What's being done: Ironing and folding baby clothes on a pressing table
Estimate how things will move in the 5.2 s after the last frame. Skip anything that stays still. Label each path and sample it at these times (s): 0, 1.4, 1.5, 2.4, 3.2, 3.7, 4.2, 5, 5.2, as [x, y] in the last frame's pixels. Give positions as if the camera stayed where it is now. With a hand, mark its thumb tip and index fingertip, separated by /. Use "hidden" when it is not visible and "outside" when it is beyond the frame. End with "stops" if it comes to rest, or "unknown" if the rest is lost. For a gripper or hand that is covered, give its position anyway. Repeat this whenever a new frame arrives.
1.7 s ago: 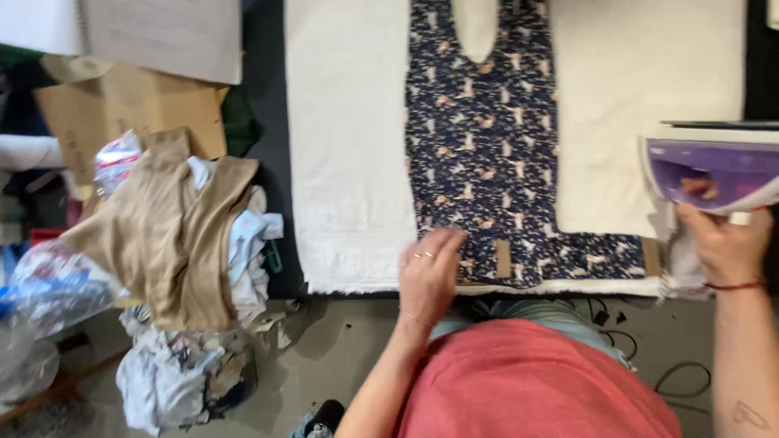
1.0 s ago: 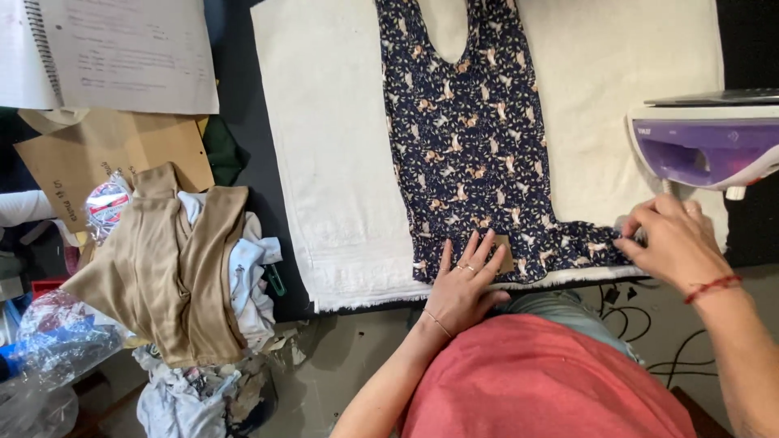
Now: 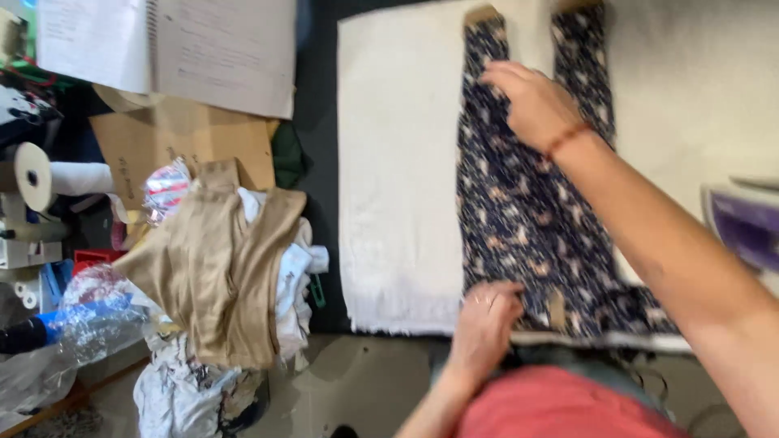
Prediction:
navy patterned baby romper: [533, 213] [547, 172] [550, 175] [569, 198] [556, 171] [547, 160] [544, 178] [530, 172] [539, 168]
left hand: [516, 306]/[514, 307] [504, 262]/[493, 242] [508, 277]/[494, 264] [651, 47]/[603, 33] [585, 21]/[591, 15] [605, 246]/[617, 212] [542, 272]/[541, 257] [581, 276]/[591, 232] [499, 130]/[491, 114]
right hand: [531, 105]/[480, 80] [525, 242]/[524, 214] [518, 223]/[519, 200] [681, 310]/[732, 312] [528, 322]/[542, 308] [530, 329]/[526, 300] [567, 327]/[558, 310] [558, 303]/[572, 295] [592, 171]/[601, 170]

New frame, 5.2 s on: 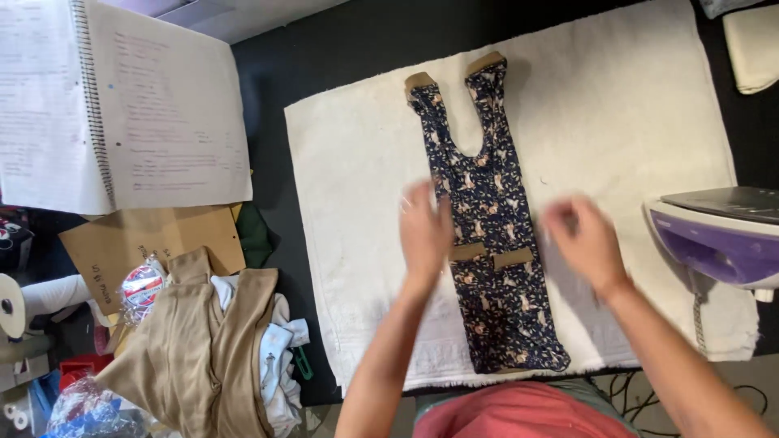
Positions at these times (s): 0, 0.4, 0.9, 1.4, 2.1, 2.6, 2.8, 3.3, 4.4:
navy patterned baby romper: [491, 225] [488, 215] [494, 262] [497, 275] [501, 279] [489, 225] [490, 224] [483, 213] [484, 217]
left hand: [446, 198]/[436, 183] [431, 85]/[406, 82] [457, 275]/[463, 281] [491, 221]/[475, 185] [483, 340]/[488, 343] [444, 213]/[446, 215] [454, 220]/[438, 207] [450, 198]/[458, 192] [442, 241]/[436, 248]
right hand: [537, 223]/[546, 220] [477, 72]/[494, 47] [533, 278]/[531, 261] [489, 218]/[496, 183] [559, 337]/[532, 335] [540, 215]/[530, 236] [534, 231]/[529, 221] [520, 192]/[515, 175] [545, 232]/[549, 226]

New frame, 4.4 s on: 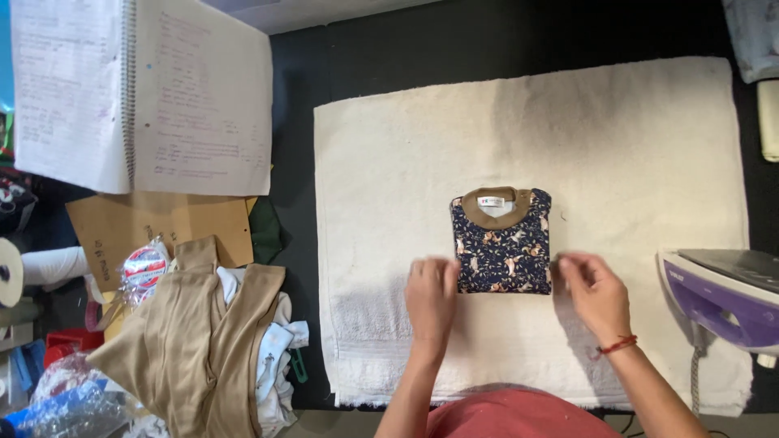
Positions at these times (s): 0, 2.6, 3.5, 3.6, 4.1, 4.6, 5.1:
tan baby pants: [195, 347] [195, 347] [371, 437] [389, 406] [476, 320] [492, 304] [482, 304]
left hand: [457, 261]/[449, 267] outside outside outside outside [439, 358]/[424, 350] [498, 351]/[505, 333]

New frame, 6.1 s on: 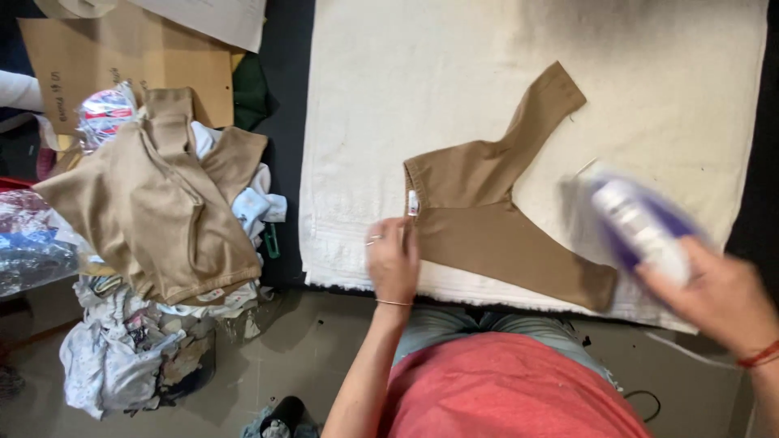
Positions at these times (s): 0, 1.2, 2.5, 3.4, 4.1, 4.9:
purple and white steam iron: [643, 231] [548, 273] [710, 184] [496, 228] [520, 242] [515, 243]
tan baby pants: [481, 209] [468, 210] [537, 280] [413, 217] stops
left hand: [421, 232]/[420, 221] [407, 233]/[405, 232] [479, 228]/[487, 207] [440, 267]/[428, 263] [394, 222]/[380, 214] [392, 168]/[375, 159]
right hand: [649, 272]/[668, 265] [554, 288]/[572, 270] [662, 215]/[696, 219] [500, 230]/[522, 215] [519, 253]/[541, 238] [511, 234]/[542, 233]

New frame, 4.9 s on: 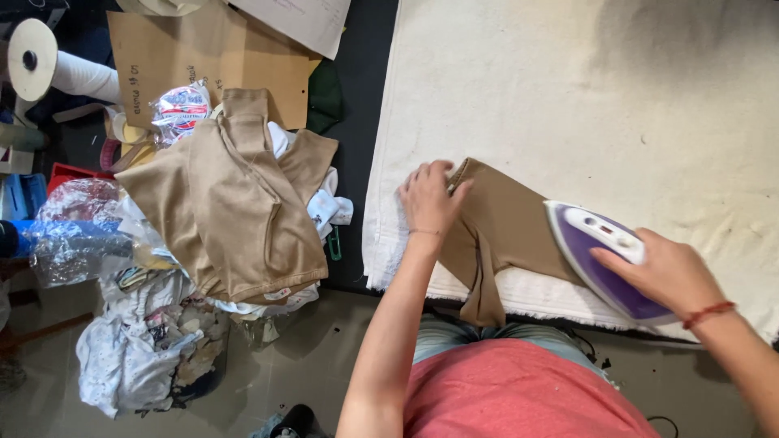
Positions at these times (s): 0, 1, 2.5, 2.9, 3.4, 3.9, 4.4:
purple and white steam iron: [606, 259] [662, 268] [758, 156] [753, 188] stops
tan baby pants: [489, 231] [496, 233] [517, 236] [525, 234] [588, 262] [584, 203] [518, 259]
left hand: [467, 181]/[449, 172] [404, 213]/[407, 212] [463, 215]/[445, 214] [489, 222]/[473, 218] [576, 323]/[525, 318] [524, 163]/[533, 127] [475, 322]/[490, 326]
right hand: [592, 251]/[618, 252] [650, 256]/[679, 268] [705, 208]/[748, 168] [653, 263]/[681, 259] [595, 288]/[623, 282] [635, 182]/[642, 162] [564, 283]/[556, 278]

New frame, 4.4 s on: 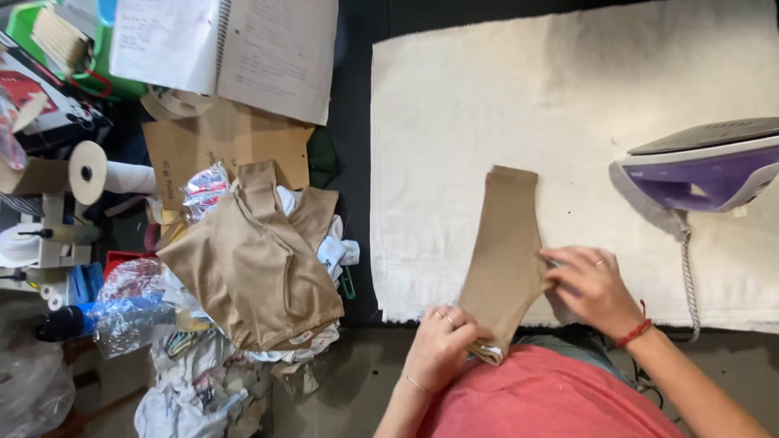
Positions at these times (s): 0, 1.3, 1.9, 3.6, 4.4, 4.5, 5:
tan baby pants: [505, 265] [520, 225] [514, 222] hidden hidden hidden hidden
tan baby pants: [256, 268] [256, 268] [256, 268] [256, 268] [256, 262] [249, 267] [480, 298]
left hand: [474, 330]/[487, 332] [525, 246]/[503, 211] [481, 191]/[474, 194] [301, 305]/[279, 301] [310, 315]/[314, 292] [295, 315]/[307, 299] [419, 289]/[440, 279]
right hand: [558, 282]/[549, 278] [530, 251]/[548, 211] [514, 276]/[504, 251] [628, 253]/[620, 243] [557, 269]/[547, 262] [551, 278]/[540, 274] [525, 311]/[503, 270]

